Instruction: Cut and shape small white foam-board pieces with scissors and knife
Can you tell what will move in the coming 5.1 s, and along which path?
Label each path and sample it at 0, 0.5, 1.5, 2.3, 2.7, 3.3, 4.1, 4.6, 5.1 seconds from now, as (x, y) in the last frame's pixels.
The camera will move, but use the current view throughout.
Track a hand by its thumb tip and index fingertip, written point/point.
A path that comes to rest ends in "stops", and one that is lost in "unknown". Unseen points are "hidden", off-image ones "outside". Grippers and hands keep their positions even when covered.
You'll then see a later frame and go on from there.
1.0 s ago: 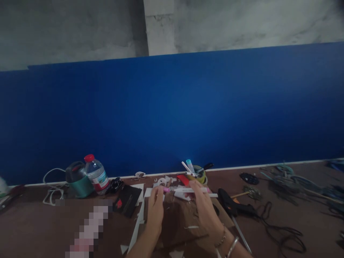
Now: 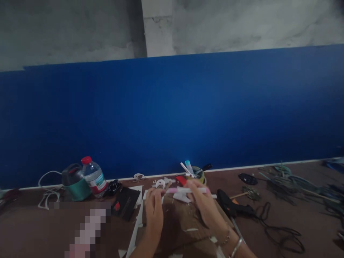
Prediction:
white pen with pink end: (190, 191) (197, 176) hidden hidden hidden hidden hidden hidden hidden
small rounded white foam-board part: (160, 184) (160, 184) (166, 184) (150, 175) stops
black-handled scissors: (205, 208) (205, 208) (205, 208) (205, 208) (205, 208) (205, 208) (203, 208) (201, 207) (194, 208)
left hand: (158, 191)/(165, 194) (164, 189)/(166, 194) (164, 188)/(166, 188) (167, 216)/(171, 211) (162, 212)/(168, 209) (153, 194)/(155, 190) (143, 208)/(145, 204) (135, 219)/(140, 216) (134, 222)/(142, 215)
right hand: (189, 181)/(191, 191) (201, 178)/(200, 174) (170, 181)/(171, 186) (156, 174)/(154, 174) (154, 173)/(153, 175) (185, 180)/(175, 177) (210, 204)/(202, 198) (212, 208)/(200, 201) (203, 211)/(194, 206)

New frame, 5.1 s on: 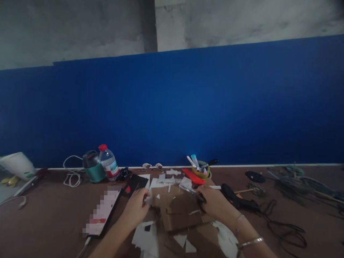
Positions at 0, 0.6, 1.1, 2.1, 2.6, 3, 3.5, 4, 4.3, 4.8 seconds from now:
black-handled scissors: (198, 197) (197, 211) (192, 215) stops
angular white foam-board piece: (186, 185) (188, 186) (180, 178) (171, 187) (165, 192) (166, 190) (170, 189) (175, 187) stops
red utility knife: (193, 177) (193, 177) (190, 176) (194, 175) (194, 177) (198, 181) (208, 194) (200, 184) (203, 187) (200, 197)
left hand: (143, 204)/(150, 199) (187, 182)/(183, 176) (179, 181)/(178, 171) unknown
right hand: (206, 201)/(197, 196) (200, 205)/(194, 206) (199, 184)/(194, 179) (209, 171)/(205, 182) (208, 171)/(206, 181) (213, 169)/(210, 178) (201, 178)/(203, 176) (202, 175)/(197, 183) (191, 184)/(196, 183) (186, 193)/(189, 188)

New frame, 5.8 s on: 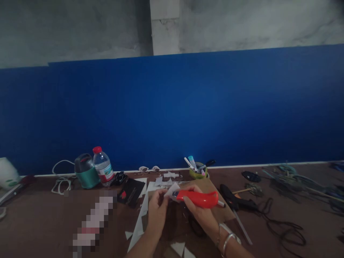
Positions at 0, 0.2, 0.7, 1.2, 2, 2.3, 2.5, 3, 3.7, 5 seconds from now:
red utility knife: (198, 198) (198, 197) (198, 197) (198, 198) (199, 196) (198, 194) (198, 194) (199, 194) (198, 193) (198, 188)
right hand: (185, 196)/(185, 195) (185, 196)/(185, 194) (185, 196)/(184, 195) (185, 195)/(185, 196) (186, 194)/(186, 194) (187, 192)/(186, 192) (187, 192)/(186, 191) (187, 191)/(187, 190) (184, 191)/(186, 189) (185, 184)/(187, 189)

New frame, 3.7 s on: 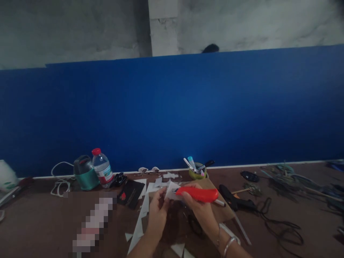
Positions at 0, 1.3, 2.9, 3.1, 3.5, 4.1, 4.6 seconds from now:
red utility knife: (197, 193) (198, 189) (207, 184) (202, 194) (200, 202) (198, 205) (198, 205)
right hand: (183, 191)/(185, 190) (184, 185)/(186, 189) (192, 177)/(194, 173) (187, 185)/(188, 183) (184, 192)/(182, 187) (182, 193)/(182, 191) (181, 193)/(179, 189)

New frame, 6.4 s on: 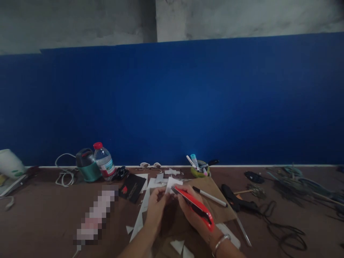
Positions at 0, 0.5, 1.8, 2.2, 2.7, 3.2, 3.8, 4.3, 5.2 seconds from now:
red utility knife: (196, 205) (196, 204) (206, 191) (200, 194) (197, 197) (197, 197) (197, 195) (198, 193) (198, 192)
right hand: (181, 195)/(176, 189) (181, 195)/(176, 190) (188, 187)/(186, 183) (183, 191)/(185, 191) (180, 194)/(181, 192) (179, 194)/(181, 192) (180, 192)/(182, 192) (181, 191)/(184, 192) (181, 192)/(183, 190)

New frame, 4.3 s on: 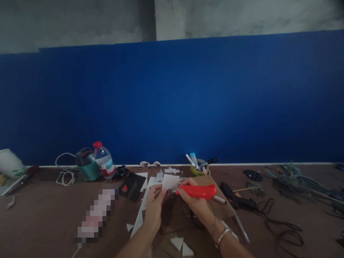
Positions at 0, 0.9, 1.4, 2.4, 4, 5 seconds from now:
angular white foam-board piece: (170, 182) (171, 183) (172, 184) (177, 188) (180, 192) (174, 185)
red utility knife: (197, 191) (197, 190) (199, 187) (202, 183) (212, 177) (203, 191)
left hand: (167, 189)/(165, 188) (167, 189)/(165, 189) (168, 190)/(166, 189) (172, 192)/(170, 191) (174, 193)/(172, 193) (169, 190)/(168, 190)
right hand: (181, 190)/(183, 190) (181, 190)/(183, 188) (184, 189)/(185, 188) (187, 194)/(189, 192) (195, 180)/(200, 183) (184, 185)/(186, 184)

